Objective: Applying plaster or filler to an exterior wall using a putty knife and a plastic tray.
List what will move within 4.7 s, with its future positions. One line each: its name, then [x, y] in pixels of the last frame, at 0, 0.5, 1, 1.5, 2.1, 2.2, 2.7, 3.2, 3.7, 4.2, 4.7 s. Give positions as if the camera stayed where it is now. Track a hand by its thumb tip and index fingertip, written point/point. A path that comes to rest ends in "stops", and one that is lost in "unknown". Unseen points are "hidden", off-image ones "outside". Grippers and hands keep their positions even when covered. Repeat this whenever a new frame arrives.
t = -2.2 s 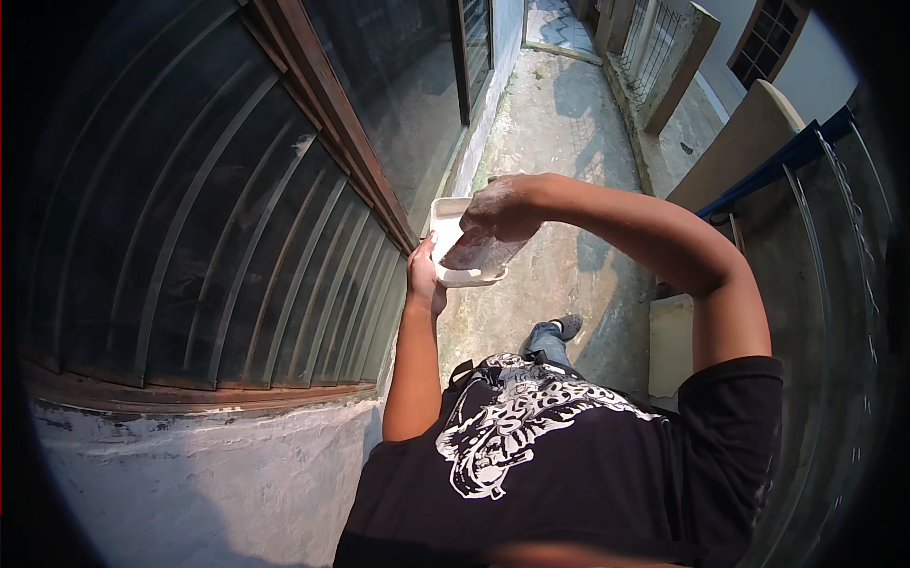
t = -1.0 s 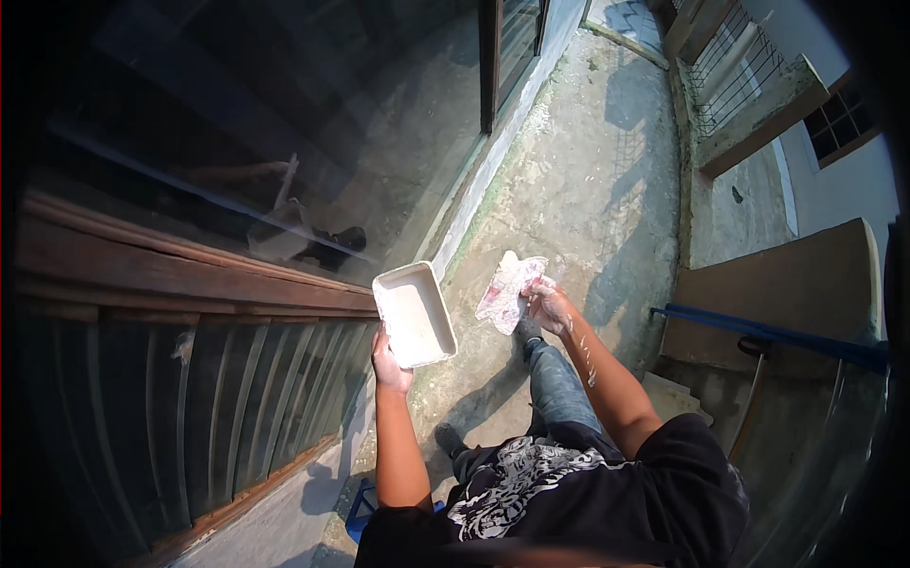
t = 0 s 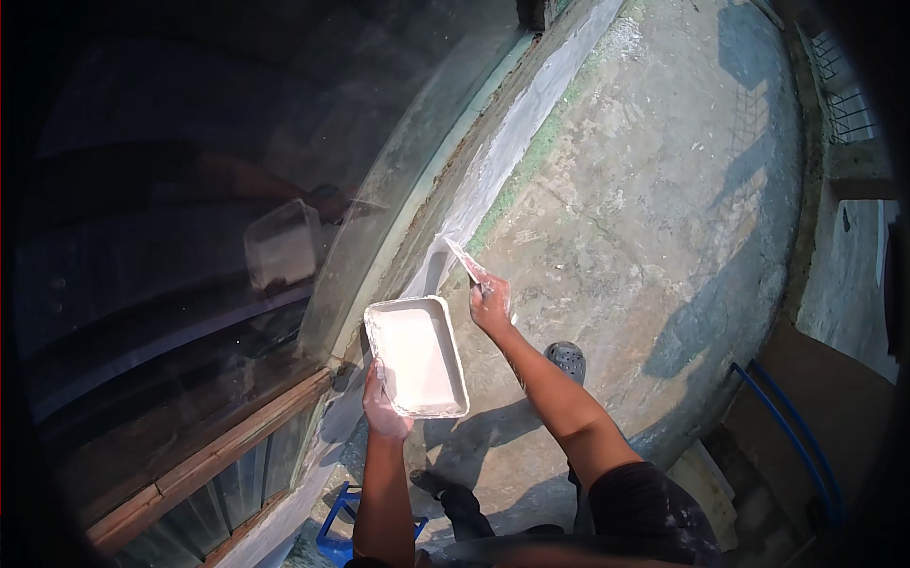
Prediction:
white rectangular plastic tray: [417, 356] [431, 359] [406, 366] [413, 388] [392, 405] [380, 416] [374, 454] outside hidden hidden hidden
plaster-covered red putty scraper: [465, 260] [471, 253] [438, 276] [487, 234] [443, 248] [405, 284] [492, 392] hidden hidden hidden hidden
left hand: [377, 366]/[394, 344] [392, 363]/[413, 340] [363, 367]/[390, 345] [354, 397]/[378, 379] [343, 418]/[365, 395] [341, 426]/[362, 403] [331, 460]/[357, 437] outside unknown
right hand: [474, 280]/[472, 261] [485, 276]/[484, 254] [448, 294]/[448, 274] [463, 256]/[467, 242] [426, 274]/[434, 257] [400, 310]/[408, 283] [507, 407]/[515, 385] unknown

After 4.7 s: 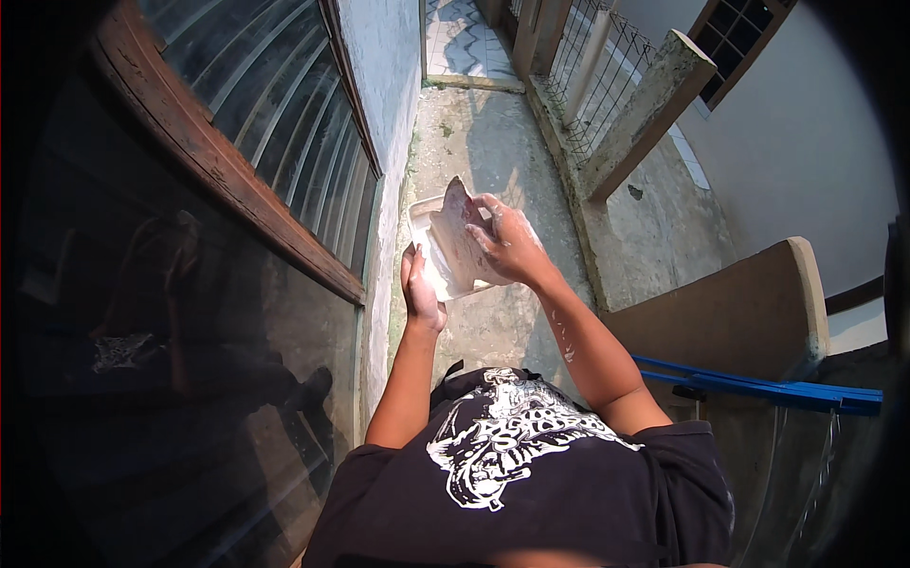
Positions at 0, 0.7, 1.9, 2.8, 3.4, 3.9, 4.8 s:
white rectangular plastic tray: [452, 250] [456, 231] [428, 264] [374, 294] [373, 332] [367, 324] [378, 310]
plaster-covered red putty scraper: [464, 234] [514, 229] [482, 240] [416, 254] [389, 287] [372, 297] [390, 294]
left hand: [419, 248]/[428, 235] [418, 232]/[441, 219] [400, 260]/[423, 255] [359, 296]/[367, 292] [371, 334]/[368, 332] [351, 323]/[357, 319] [361, 307]/[367, 306]
right hand: [474, 227]/[475, 203] [526, 219]/[523, 208] [495, 236]/[488, 218] [421, 254]/[420, 254] [398, 290]/[401, 289] [381, 304]/[382, 297] [391, 300]/[396, 299]

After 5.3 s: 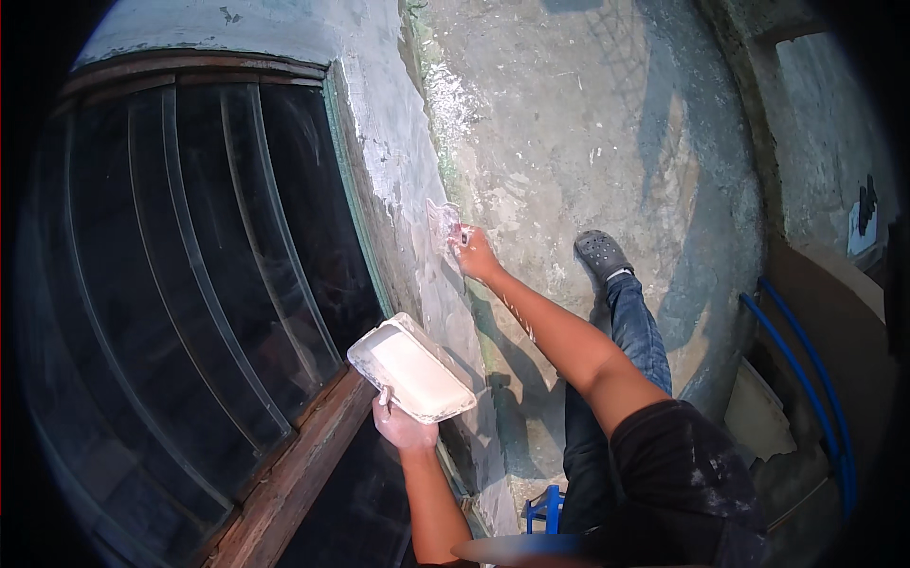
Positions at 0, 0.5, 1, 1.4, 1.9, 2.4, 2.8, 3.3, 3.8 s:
white rectangular plastic tray: [411, 368] [403, 364] [382, 465] outside outside outside outside [319, 517] [390, 409]
plaster-covered red putty scraper: [445, 227] [410, 256] hidden hidden hidden hidden hidden outside [459, 217]
left hand: [378, 392]/[387, 361] [369, 394]/[381, 357] [312, 524]/[315, 440] outside outside/[260, 566] outside/[244, 533] outside/[249, 545] [304, 545]/[292, 503] [363, 437]/[370, 403]
right hand: [444, 242]/[446, 230] [432, 260]/[422, 248] unknown

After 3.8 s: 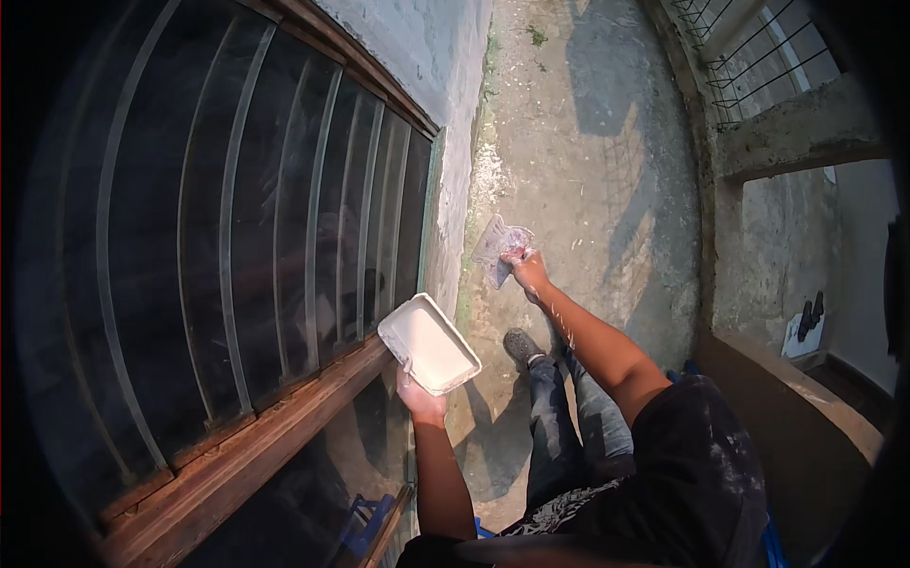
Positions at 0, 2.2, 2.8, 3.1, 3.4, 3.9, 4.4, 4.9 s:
white rectangular plastic tray: [429, 344] [433, 279] [441, 273] [464, 275] [477, 268] [505, 254] [471, 367] [457, 476]
plaster-covered red putty scraper: [502, 248] [470, 224] [473, 231] [565, 201] [633, 169] [657, 227] [574, 191] outside
left hand: [403, 358]/[416, 338] [411, 287]/[425, 278] [420, 280]/[433, 267] [426, 288]/[439, 262] [430, 297]/[441, 266] [441, 310]/[448, 268] [400, 437]/[418, 369] [395, 510]/[423, 473]
right hand: [503, 254]/[507, 253] [476, 237]/[474, 230] [488, 238]/[490, 236] [572, 216]/[570, 216] [649, 220]/[638, 205] [676, 254]/[664, 216] [656, 181]/[600, 158] [581, 546]/outside

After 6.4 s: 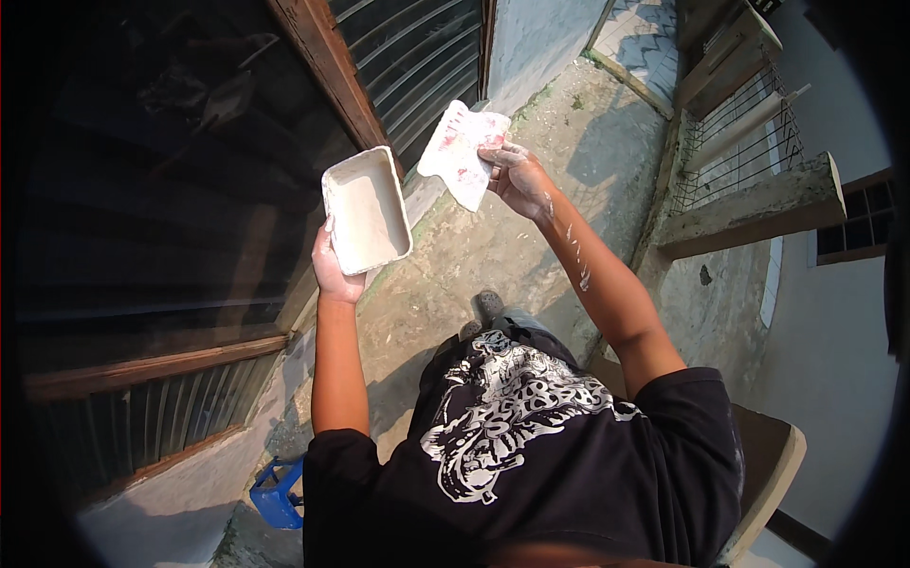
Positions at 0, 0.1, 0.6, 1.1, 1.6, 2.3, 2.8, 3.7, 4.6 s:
white rectangular plastic tray: [367, 210] [361, 208] [386, 257] [378, 289] [379, 292] [368, 295] [376, 287] [454, 206] [591, 139]
plaster-covered red putty scraper: [464, 152] [469, 149] [460, 226] [399, 236] [422, 219] [397, 255] [412, 240] [518, 191] [636, 157]
left hand: [333, 220]/[356, 201] [329, 221]/[349, 201] [364, 260]/[373, 251] [361, 286]/[367, 285] [360, 290]/[366, 289] [357, 290]/[363, 289] [361, 282]/[366, 281] [427, 208]/[438, 198] [563, 125]/[579, 126]
right hand: [482, 153]/[474, 147] [485, 154]/[479, 145] [459, 229]/[459, 232] [399, 249]/[403, 234] [419, 235]/[421, 227] [406, 260]/[408, 256] [412, 251]/[414, 248] [518, 204]/[521, 204] [631, 168]/[634, 145]

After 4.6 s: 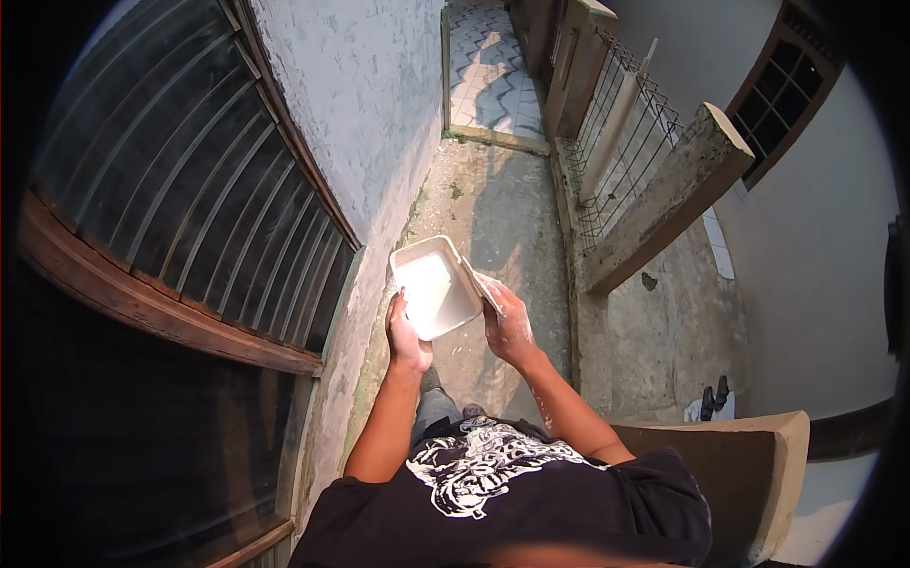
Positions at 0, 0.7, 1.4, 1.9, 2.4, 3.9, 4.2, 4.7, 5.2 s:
white rectangular plastic tray: [435, 287] [381, 199] [376, 185] [385, 179] [387, 187] [357, 162] [354, 157] [345, 139] [357, 131]
plaster-covered red putty scraper: [482, 287] [438, 165] [385, 141] [395, 131] [399, 146] [415, 145] [398, 115] [372, 55] [338, 37]
left hand: [401, 291]/[420, 278] [353, 200]/[365, 195] [348, 174]/[361, 173] [357, 170]/[372, 169] [355, 181]/[373, 178] [333, 173]/[341, 162] [329, 168]/[338, 158] [324, 150]/[330, 142] [339, 142]/[339, 137]
right hand: [483, 300]/[474, 276] [460, 174]/[450, 151] [369, 159]/[367, 156] [380, 149]/[381, 144] [393, 168]/[389, 165] [415, 132]/[406, 135] [405, 104]/[391, 106] [382, 52]/[372, 53] [347, 50]/[336, 29]

